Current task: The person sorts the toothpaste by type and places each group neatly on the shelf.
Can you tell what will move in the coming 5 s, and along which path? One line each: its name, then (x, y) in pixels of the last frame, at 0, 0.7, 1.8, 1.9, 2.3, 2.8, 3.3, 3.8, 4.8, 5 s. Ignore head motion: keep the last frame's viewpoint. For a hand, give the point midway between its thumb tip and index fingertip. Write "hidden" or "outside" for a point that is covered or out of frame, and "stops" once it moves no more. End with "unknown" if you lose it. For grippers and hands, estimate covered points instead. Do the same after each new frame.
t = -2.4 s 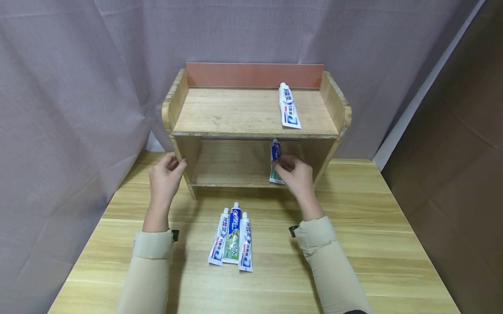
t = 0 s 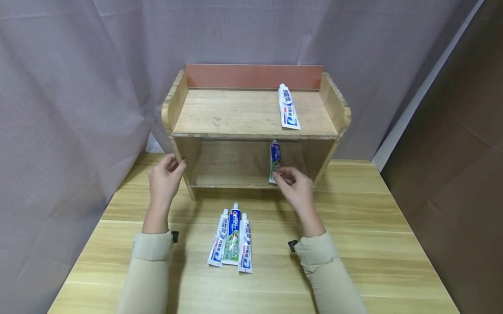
right hand: (284, 173) (281, 179) (270, 192) (269, 194) (263, 201) (258, 211) (255, 216) (254, 226) (255, 235) (255, 235)

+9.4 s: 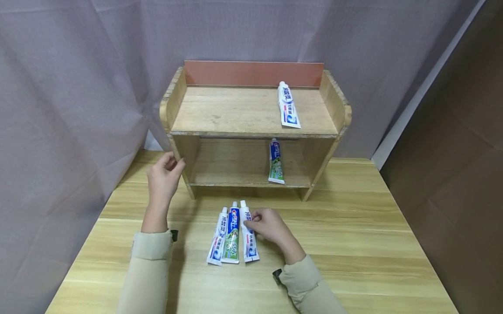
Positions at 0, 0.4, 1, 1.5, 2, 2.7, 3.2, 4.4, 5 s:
white toothpaste tube: (249, 232) (249, 232) (249, 232) (250, 231) (250, 232) (250, 230) (250, 225) (251, 226) (251, 218)
right hand: (256, 222) (255, 222) (256, 222) (257, 220) (257, 221) (257, 219) (258, 216) (258, 216) (259, 208)

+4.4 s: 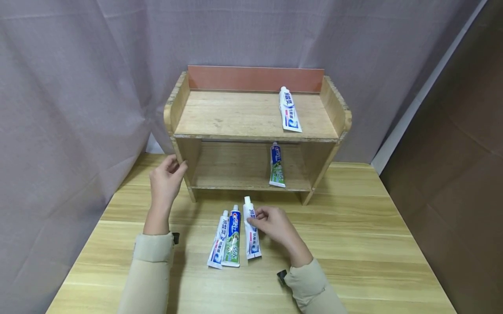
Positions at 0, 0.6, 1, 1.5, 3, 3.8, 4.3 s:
white toothpaste tube: (251, 229) (252, 221) (251, 213) (250, 203) (249, 171) (248, 144) (250, 123)
right hand: (259, 219) (260, 211) (259, 204) (258, 194) (256, 161) (256, 133) (259, 111)

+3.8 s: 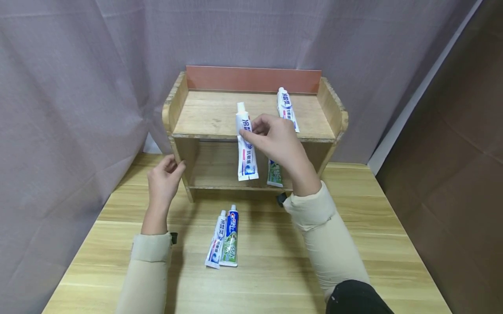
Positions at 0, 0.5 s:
white toothpaste tube: (246, 144) (249, 123)
right hand: (254, 133) (257, 111)

